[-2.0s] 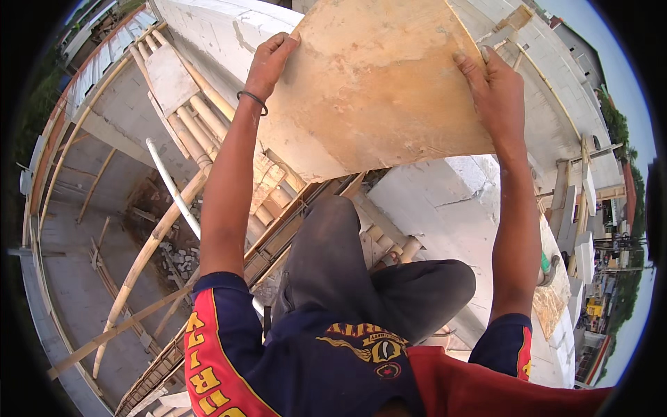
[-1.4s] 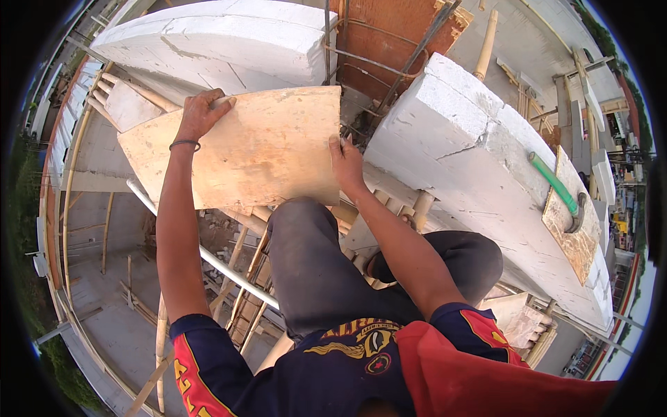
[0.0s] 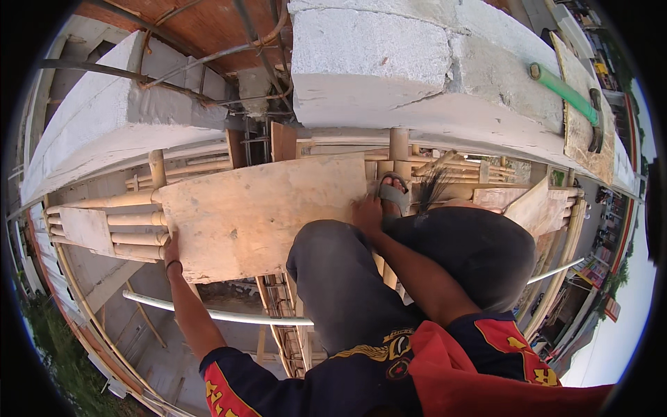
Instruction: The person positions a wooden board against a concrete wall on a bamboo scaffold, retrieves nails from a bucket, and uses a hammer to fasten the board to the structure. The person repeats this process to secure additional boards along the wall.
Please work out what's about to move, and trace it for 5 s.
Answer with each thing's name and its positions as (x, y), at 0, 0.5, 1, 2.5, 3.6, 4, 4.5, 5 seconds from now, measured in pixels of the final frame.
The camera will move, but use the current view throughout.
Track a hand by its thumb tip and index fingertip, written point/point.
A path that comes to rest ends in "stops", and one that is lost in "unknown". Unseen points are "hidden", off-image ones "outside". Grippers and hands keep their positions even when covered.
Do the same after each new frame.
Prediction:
tan plywood board: (263, 215) (263, 224) (298, 249) (315, 237) (322, 253) (200, 279) (209, 308) (215, 304)
left hand: (175, 227)/(173, 232) (155, 235)/(165, 243) (191, 241)/(199, 253) (243, 256)/(236, 254) (337, 283)/(323, 291) (169, 310)/(171, 314) (209, 364)/(222, 370) (203, 385)/(206, 379)
right hand: (353, 202)/(366, 200) (442, 29)/outside (418, 51)/(429, 5) (416, 65)/(426, 11) (412, 53)/(423, 8) (413, 53)/(424, 7) (418, 226)/(429, 213) (348, 220)/(348, 182)

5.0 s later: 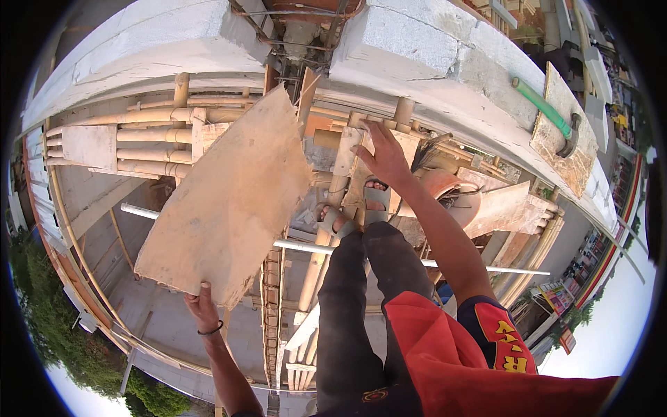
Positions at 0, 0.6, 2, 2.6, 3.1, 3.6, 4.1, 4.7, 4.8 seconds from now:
tan plywood board: (231, 203) (270, 92) (300, 45) (286, 52) stops
left hand: (204, 279)/(205, 276) (200, 132)/(186, 127) (218, 59)/(221, 50) (224, 54)/(215, 47) (248, 47)/(216, 50) (291, 52)/(265, 57) (299, 51)/(257, 54) (289, 51)/(245, 51) (286, 51)/(242, 52)
right hand: (359, 151)/(365, 123) (374, 104)/(376, 88) (362, 120)/(382, 93) (378, 52)/(387, 41) (367, 48)/(369, 31) (365, 51)/(369, 34) (356, 50)/(365, 33) (344, 49)/(345, 30) (343, 51)/(342, 30)

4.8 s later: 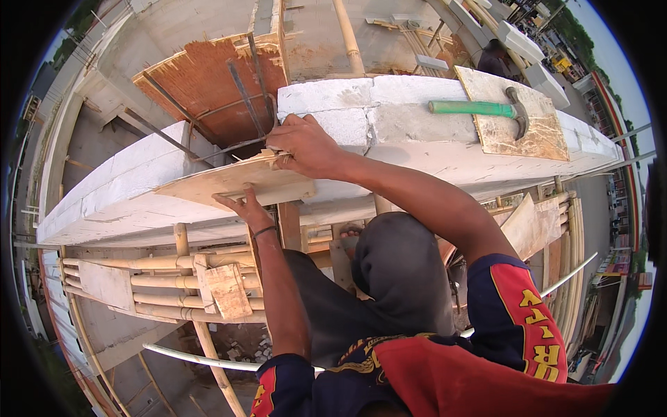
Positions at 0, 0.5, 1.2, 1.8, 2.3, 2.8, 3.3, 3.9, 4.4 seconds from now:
tan plywood board: (242, 182) (238, 182) (232, 186) (235, 185) (238, 185) (240, 186) (249, 185) (254, 180) (256, 182)
small metal nails: hidden hidden hidden hidden hidden (484, 218) (309, 203) (302, 206) (301, 205)
left hand: (247, 186)/(215, 195) (240, 184)/(207, 194) (227, 182)/(197, 197) (225, 183)/(196, 198) (227, 182)/(207, 195) (238, 183)/(253, 190) (288, 190)/(284, 187) (292, 193)/(286, 187) (296, 191)/(297, 202)
right hand: (279, 168)/(271, 150) (402, 192)/(403, 176) (439, 249)/(436, 254) (445, 244)/(444, 247) (450, 245)/(449, 246) (480, 221)/(478, 221) (323, 211)/(320, 209) (314, 217)/(314, 216) (312, 216)/(312, 214)

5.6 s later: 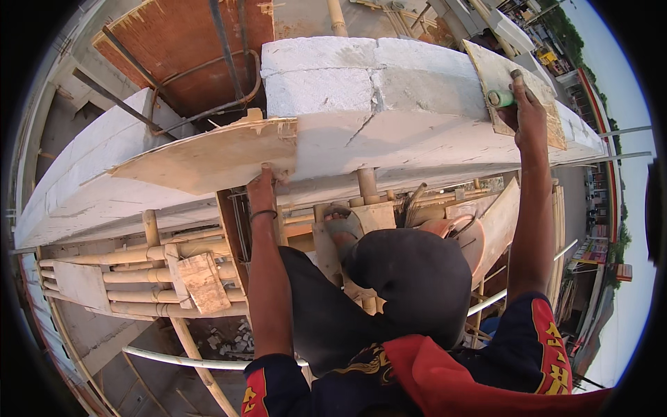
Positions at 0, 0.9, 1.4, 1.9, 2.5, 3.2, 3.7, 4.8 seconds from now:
green-handled claw hammer: (505, 98) (378, 200) (351, 180) (348, 176) (345, 220) (342, 223) (341, 206) (355, 226)
small metal nails: (276, 179) (288, 176) (278, 174) (276, 157) (277, 166) (279, 164) hidden (290, 169)
left hand: (267, 163)/(276, 171) (274, 163)/(280, 170) (276, 174)/(278, 169) (274, 160)/(280, 163) (280, 155)/(283, 157) (283, 153)/(283, 155) (281, 147)/(284, 152) (288, 149)/(292, 146)
right hand: (513, 81)/(507, 87) (379, 204)/(379, 188) (354, 195)/(357, 177) (351, 193)/(354, 173) (363, 227)/(349, 206) (364, 230)/(342, 204) (364, 220)/(345, 192) (374, 228)/(353, 207)

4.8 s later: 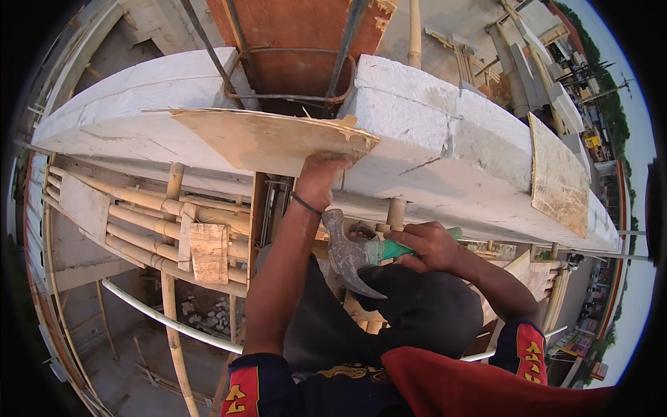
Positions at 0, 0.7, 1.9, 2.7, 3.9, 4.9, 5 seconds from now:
green-handled claw hammer: (386, 250) (387, 259) (405, 225) (383, 266) (384, 280) (386, 293) (387, 280)
left hand: (349, 158)/(351, 156) (347, 157)/(349, 156) (328, 151)/(337, 161) (323, 155)/(277, 156) (339, 161)/(288, 157) stops
right hand: (402, 258)/(390, 233) (403, 264)/(393, 236) (415, 244)/(411, 219) (400, 273)/(389, 243) (401, 282)/(388, 253) (402, 268)/(387, 245) (402, 273)/(386, 253)

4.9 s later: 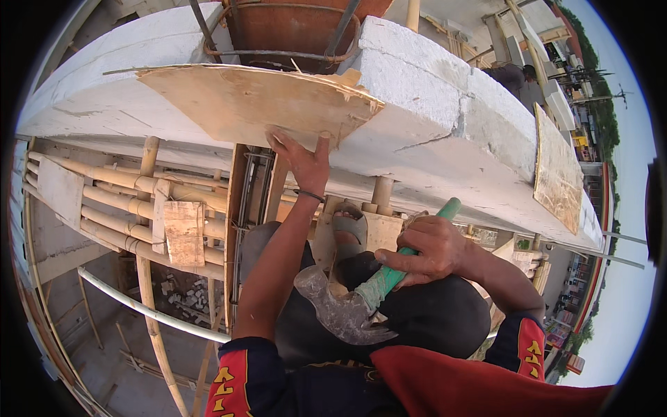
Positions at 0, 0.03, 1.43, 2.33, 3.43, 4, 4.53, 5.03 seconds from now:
tan plywood board: (263, 105) (263, 105) (262, 105) (259, 106) (259, 108) (245, 104) (244, 110) (238, 106)
green-handled claw hammer: (380, 284) (382, 269) (368, 244) (359, 258) (371, 186) (472, 119) (460, 92) (460, 92)
left hand: (327, 133)/(271, 128) (327, 132)/(271, 128) (327, 135)/(271, 129) (327, 135)/(270, 127) (319, 132)/(267, 127) (315, 140)/(262, 129) (297, 140)/(246, 127) (263, 145)/(237, 128)
right hand: (398, 255)/(383, 230) (398, 261)/(382, 239) (383, 246)/(377, 212) (383, 245)/(374, 213) (384, 205)/(386, 177) (485, 145)/(496, 122) (488, 263)/(486, 261) (417, 264)/(417, 265)

